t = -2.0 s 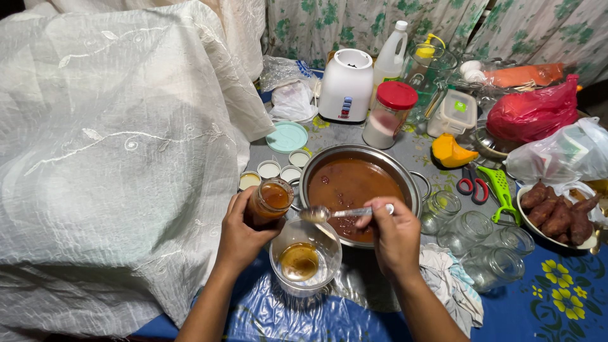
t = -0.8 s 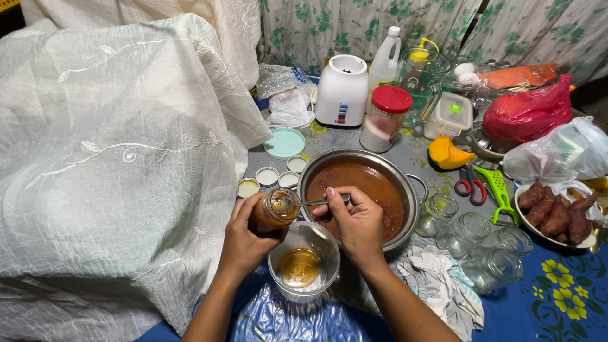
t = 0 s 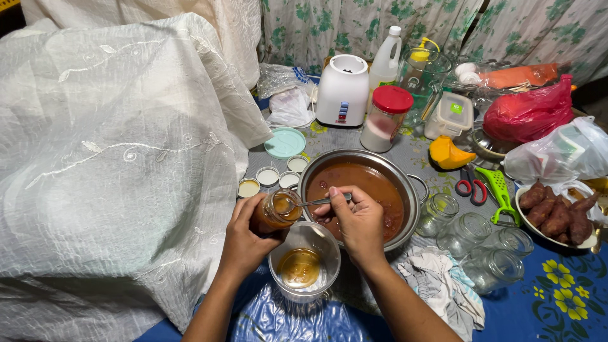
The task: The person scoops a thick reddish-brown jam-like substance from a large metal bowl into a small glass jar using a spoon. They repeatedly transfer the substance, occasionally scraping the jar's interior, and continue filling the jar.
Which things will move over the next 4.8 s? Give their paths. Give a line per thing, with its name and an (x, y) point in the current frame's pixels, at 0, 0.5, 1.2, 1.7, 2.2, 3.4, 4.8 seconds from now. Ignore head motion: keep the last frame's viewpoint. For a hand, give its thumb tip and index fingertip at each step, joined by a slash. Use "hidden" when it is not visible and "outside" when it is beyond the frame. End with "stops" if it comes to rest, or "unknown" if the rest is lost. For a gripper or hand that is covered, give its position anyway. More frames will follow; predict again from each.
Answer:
small glass jar of reddish-brown jam: (277, 211) (272, 208) (263, 204) (265, 204) (267, 205) (274, 209) (272, 208)
metal spoon: (313, 202) (321, 199) (334, 230) (334, 237) (334, 235) (310, 203) (325, 204)
left hand: (287, 233)/(268, 194) (287, 229)/(262, 192) (281, 223)/(255, 190) (283, 225)/(258, 190) (284, 225)/(259, 192) (286, 232)/(264, 193) (287, 229)/(264, 193)
right hand: (333, 193)/(325, 194) (350, 189)/(341, 194) (361, 226)/(353, 225) (363, 240)/(355, 234) (360, 235)/(353, 231) (329, 203)/(324, 199) (354, 200)/(346, 200)

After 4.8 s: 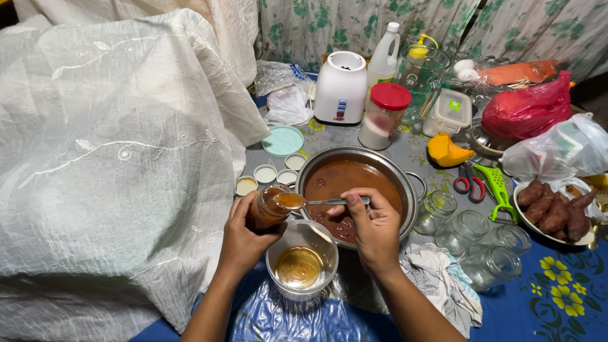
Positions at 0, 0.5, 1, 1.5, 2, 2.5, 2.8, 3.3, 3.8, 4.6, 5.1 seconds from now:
metal spoon: (322, 201) (333, 227) (334, 236) (332, 237) (320, 196) (311, 198) (311, 200) (313, 201) (314, 200) (317, 197) (327, 198)
right hand: (352, 198)/(343, 197) (363, 224)/(354, 221) (363, 237)/(355, 231) (361, 232)/(354, 229) (352, 186)/(342, 188) (333, 183)/(326, 188) (331, 185)/(323, 188) (332, 184)/(325, 177) (334, 183)/(326, 176) (337, 179)/(328, 174) (354, 181)/(344, 174)

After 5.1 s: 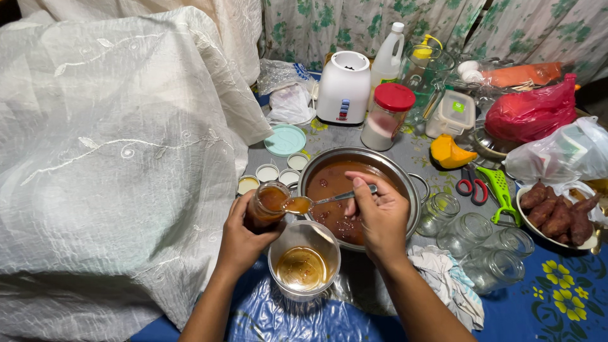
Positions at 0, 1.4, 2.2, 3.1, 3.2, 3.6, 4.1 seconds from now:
metal spoon: (330, 199) (330, 225) (337, 227) (317, 201) stops
right hand: (357, 182)/(347, 175) (359, 226)/(349, 223) (365, 219)/(355, 219) (347, 193)/(335, 194) (344, 194)/(332, 195) (333, 200)/(327, 196) (334, 200)/(327, 189)

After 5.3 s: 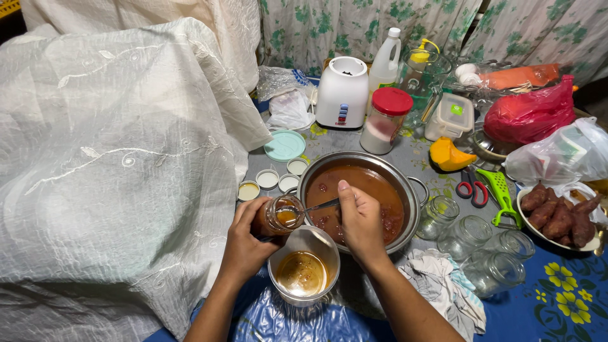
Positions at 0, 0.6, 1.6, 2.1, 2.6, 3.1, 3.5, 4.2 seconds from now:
metal spoon: (316, 207) (322, 204) (335, 235) (340, 231) (321, 196) (314, 209) (316, 210) (320, 210)
right hand: (344, 185)/(336, 209) (354, 181)/(348, 207) (367, 249)/(368, 246) (365, 221)/(367, 241) (353, 176)/(349, 202) (341, 186)/(344, 213) stops

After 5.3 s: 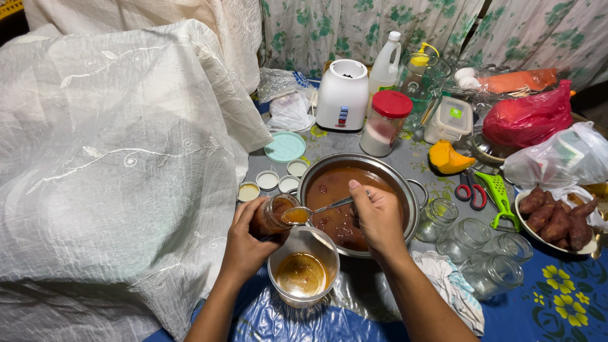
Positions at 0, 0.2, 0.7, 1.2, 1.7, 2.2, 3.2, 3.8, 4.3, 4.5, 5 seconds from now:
metal spoon: (326, 207) (331, 208) (334, 223) (331, 234) (335, 235) (338, 228) (322, 209) (324, 212) stops
right hand: (355, 184)/(357, 209) (360, 185)/(363, 210) (364, 206)/(369, 231) (359, 235)/(361, 241) (366, 242)/(366, 244) (373, 216)/(366, 234) (351, 192)/(353, 218) (351, 192)/(355, 220) (351, 193)/(354, 221) (352, 193)/(354, 220) (355, 190)/(356, 215)

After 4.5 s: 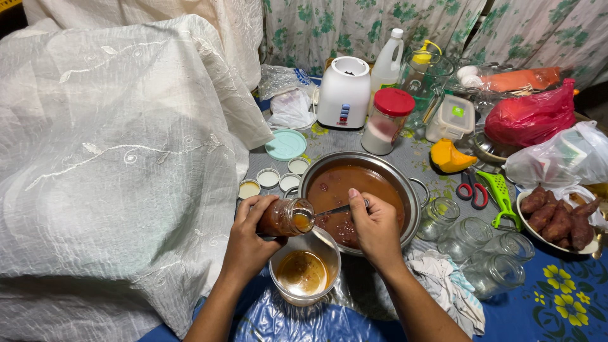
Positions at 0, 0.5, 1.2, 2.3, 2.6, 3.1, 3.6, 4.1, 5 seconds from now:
small glass jar of reddish-brown jam: (287, 217) (285, 216) (274, 212) (267, 211) (267, 212) (272, 213) (281, 216) stops
metal spoon: (327, 212) (327, 211) (340, 217) (335, 249) (335, 252) (344, 230) (321, 210) stops
right hand: (354, 192)/(355, 220) (357, 189)/(358, 215) (374, 194)/(374, 221) (359, 267)/(364, 261) (356, 261)/(360, 262) (384, 219)/(372, 237) (351, 191)/(349, 217) (344, 192)/(346, 220) (345, 193)/(345, 220)

